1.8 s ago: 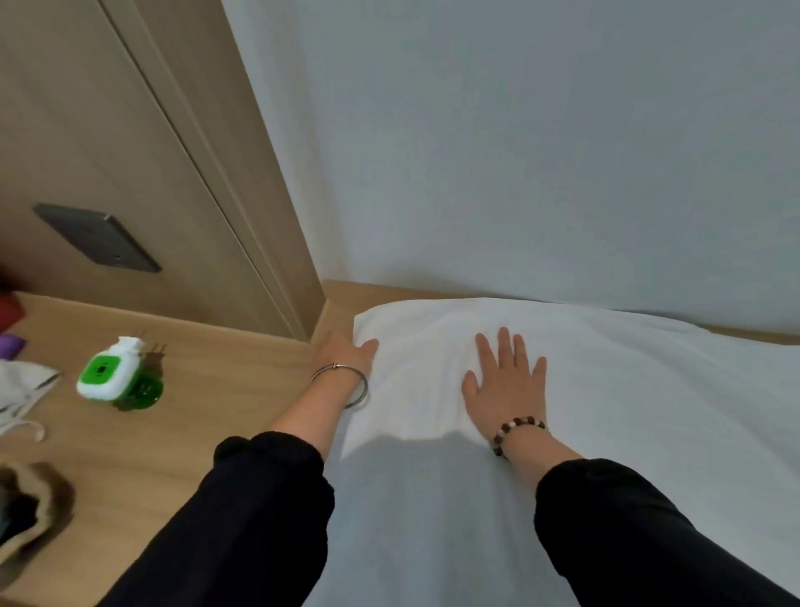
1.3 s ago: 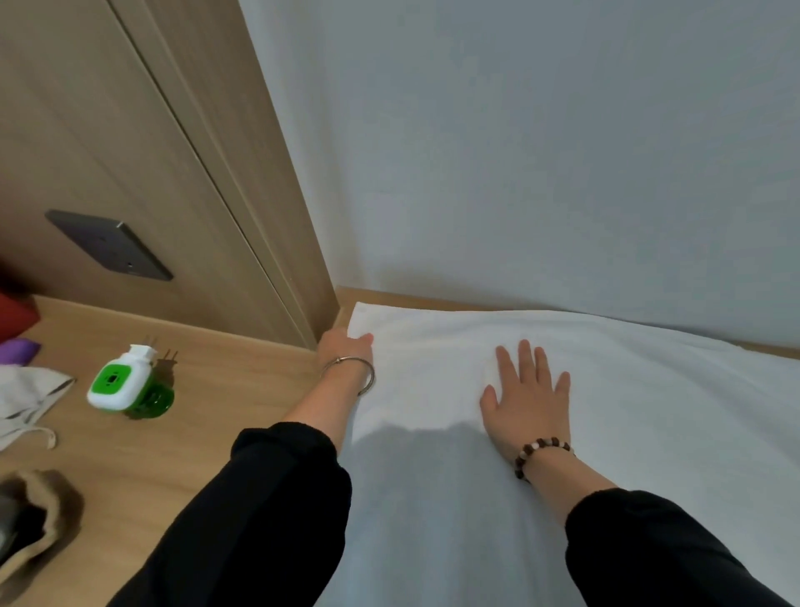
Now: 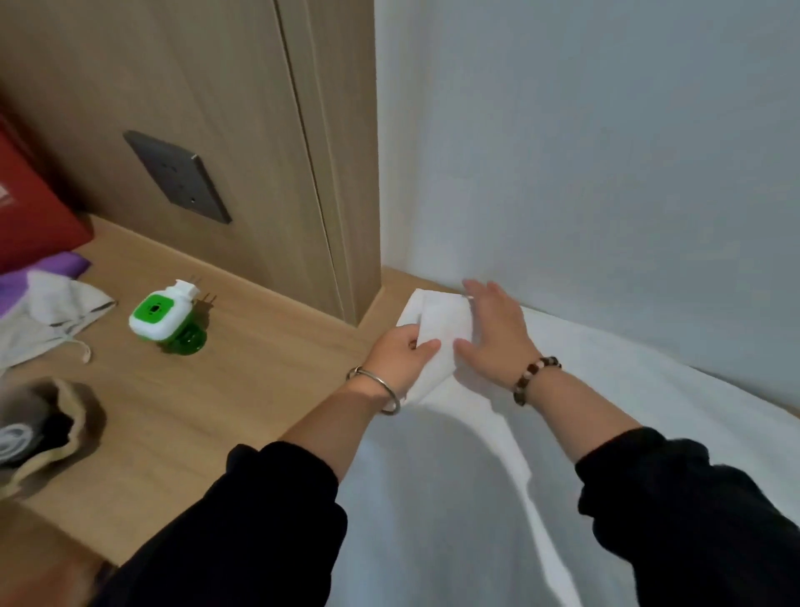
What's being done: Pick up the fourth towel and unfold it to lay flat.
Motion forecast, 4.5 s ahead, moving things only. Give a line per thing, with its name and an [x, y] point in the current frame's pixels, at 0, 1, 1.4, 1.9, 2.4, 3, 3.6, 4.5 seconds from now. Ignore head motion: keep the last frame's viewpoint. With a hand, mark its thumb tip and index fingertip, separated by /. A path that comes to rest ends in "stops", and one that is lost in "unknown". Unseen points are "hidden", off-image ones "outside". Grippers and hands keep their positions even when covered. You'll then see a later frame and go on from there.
white towel: [550, 488] [525, 542] [525, 531] [537, 543] [537, 541] [542, 541] outside outside
left hand: [434, 340]/[430, 353] [356, 463]/[368, 482] [369, 462]/[369, 488] [369, 462]/[369, 480] [370, 458]/[357, 472] [374, 457]/[357, 463] outside outside
right hand: [458, 338]/[462, 289] [435, 296]/[455, 309] [436, 307]/[438, 301] [396, 371]/[376, 368] [424, 335]/[419, 320] [400, 438]/[407, 365] [404, 441]/[404, 351] [342, 541]/[351, 527]

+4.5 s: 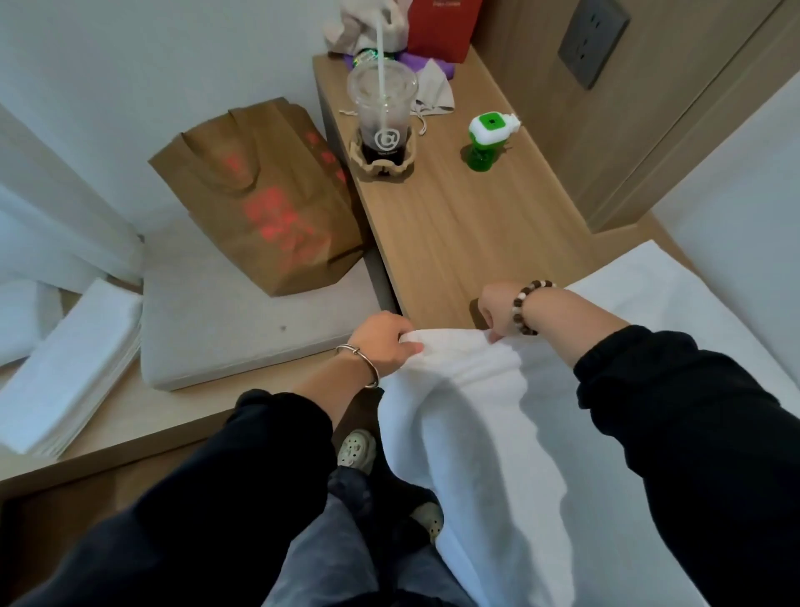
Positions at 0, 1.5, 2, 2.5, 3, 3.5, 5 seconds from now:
white towel: [588, 469] [577, 431] [594, 442] [592, 441] [579, 445] [608, 460] [632, 526]
left hand: [421, 340]/[404, 348] [407, 303]/[403, 309] [521, 325]/[529, 291] [531, 339]/[549, 300] [533, 339]/[547, 299] [527, 336]/[552, 299] [676, 480]/[724, 456]
right hand: [489, 334]/[504, 330] [509, 273]/[534, 282] [554, 294]/[573, 280] [659, 244]/[679, 258] [674, 238]/[688, 239] [647, 291]/[661, 266] [795, 499]/outside

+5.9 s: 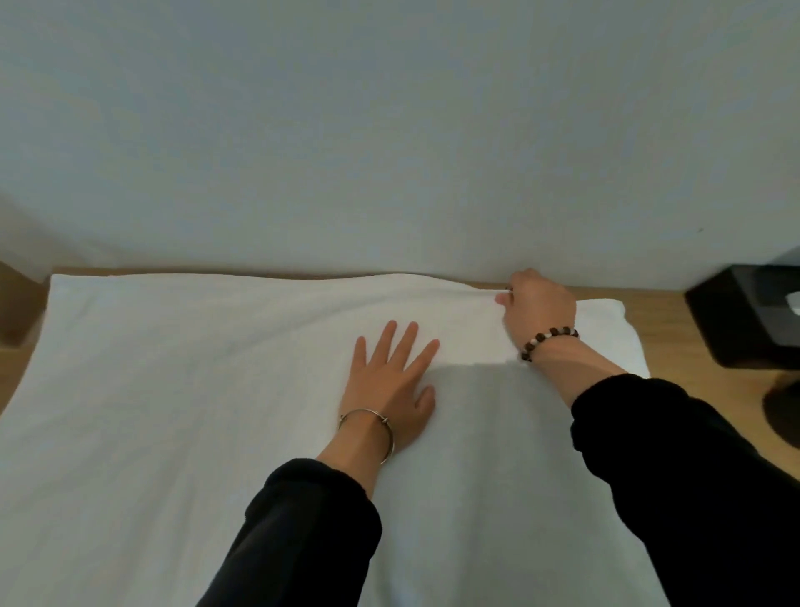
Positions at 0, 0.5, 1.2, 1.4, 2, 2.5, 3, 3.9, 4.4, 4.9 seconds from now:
white towel: [338, 451] [337, 445] [349, 421] [347, 418] [355, 422] [332, 473] [326, 502] [321, 507] [330, 522] [326, 538]
left hand: [427, 381]/[434, 333] [457, 351]/[432, 337] [481, 362]/[476, 311] [480, 361]/[471, 310] [472, 355]/[464, 307] [441, 416]/[445, 369] [388, 550]/[390, 487] outside/[423, 567] outside/[419, 560] outside/[393, 582]
right hand: [508, 289]/[519, 295] [584, 307]/[603, 300] [611, 285]/[616, 286] [613, 290]/[621, 285] [560, 322]/[579, 288] [512, 399]/[523, 356] [472, 560]/[475, 499] [749, 569]/[728, 583] outside/[640, 550] outside/[514, 585]

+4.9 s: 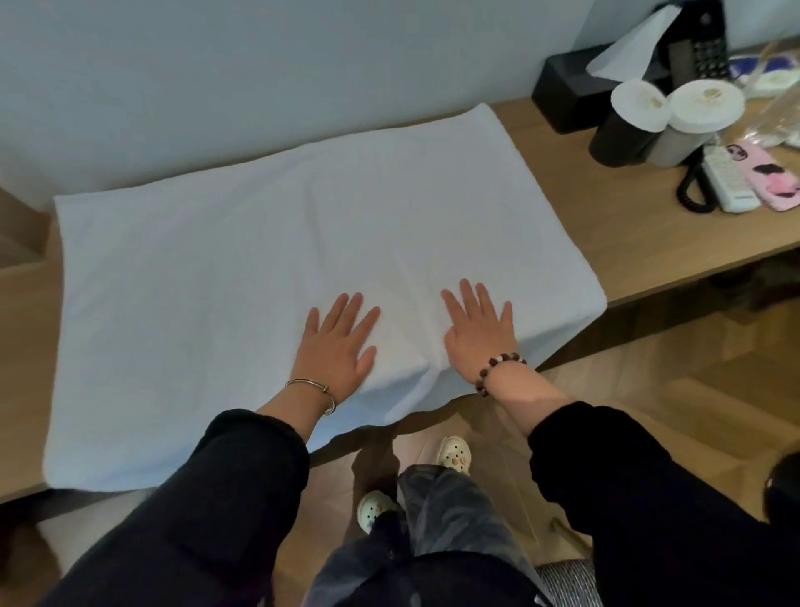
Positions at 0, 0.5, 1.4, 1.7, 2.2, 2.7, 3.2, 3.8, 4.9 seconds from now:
white towel: [319, 288] [321, 282] [307, 289] [305, 286] [298, 289] [301, 287] [307, 289] [304, 292] [331, 285]
left hand: [371, 343]/[371, 305] [329, 349]/[321, 314] [425, 361]/[422, 313] [423, 364]/[423, 315] [419, 371]/[421, 314] [417, 373]/[418, 314] [413, 376]/[418, 316] [412, 378]/[405, 315] [223, 390]/[194, 357]
right hand: [451, 322]/[448, 286] [430, 319]/[444, 282] [532, 330]/[520, 342] [563, 333]/[540, 332] [506, 317]/[511, 283] [598, 297]/[588, 314] [621, 291]/[592, 315] [491, 309]/[498, 277] [251, 342]/[242, 306]

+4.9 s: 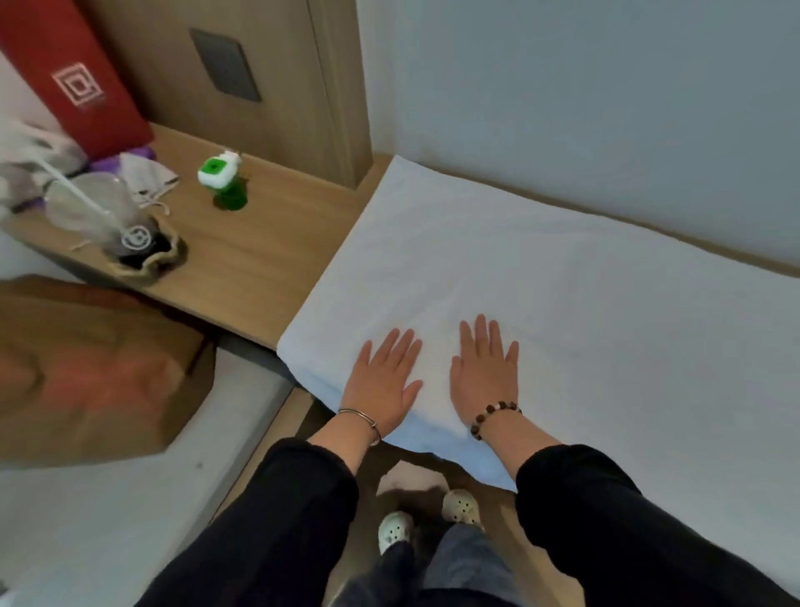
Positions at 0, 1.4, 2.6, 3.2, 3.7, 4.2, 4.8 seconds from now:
white towel: [562, 357] [539, 329] [471, 315] [469, 305] [429, 315] [413, 328] [464, 372]
left hand: [417, 374]/[414, 333] [413, 280]/[391, 250] [403, 278]/[387, 248] [293, 340]/[256, 333] [293, 370]/[287, 368] [295, 394]/[283, 396] [284, 435]/[289, 422]
right hand: [459, 352]/[470, 318] [450, 273]/[433, 247] [401, 218]/[396, 195] [348, 293]/[328, 272] [302, 314]/[273, 302] [302, 315]/[308, 300] [348, 264]/[359, 269]

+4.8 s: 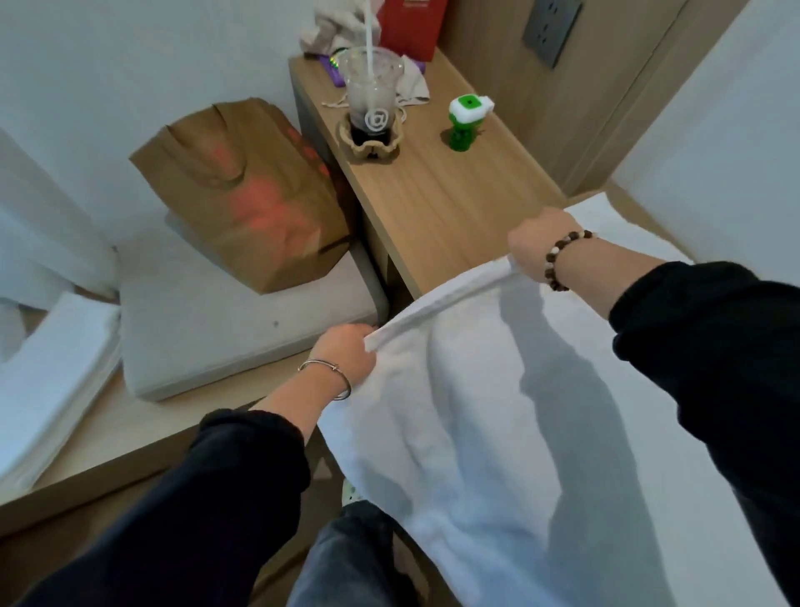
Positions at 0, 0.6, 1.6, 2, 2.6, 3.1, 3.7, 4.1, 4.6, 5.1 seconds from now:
white towel: [562, 426] outside [730, 547] [724, 544] [689, 584] [701, 540] [713, 504] [711, 491] [700, 488] [697, 489]
left hand: [366, 346]/[374, 341] outside/[586, 583] [513, 445]/[490, 437] [523, 452]/[496, 455] [490, 463]/[463, 449] [681, 326]/[645, 289] [775, 395]/[797, 358] [739, 396]/[762, 368] [649, 356]/[656, 348] [635, 326]/[633, 334]
right hand: [528, 250]/[533, 261] [773, 506]/[721, 482] outside [646, 423]/[611, 351] [701, 401]/[712, 408] outside outside outside [778, 513]/[797, 492] [792, 545]/[777, 533]

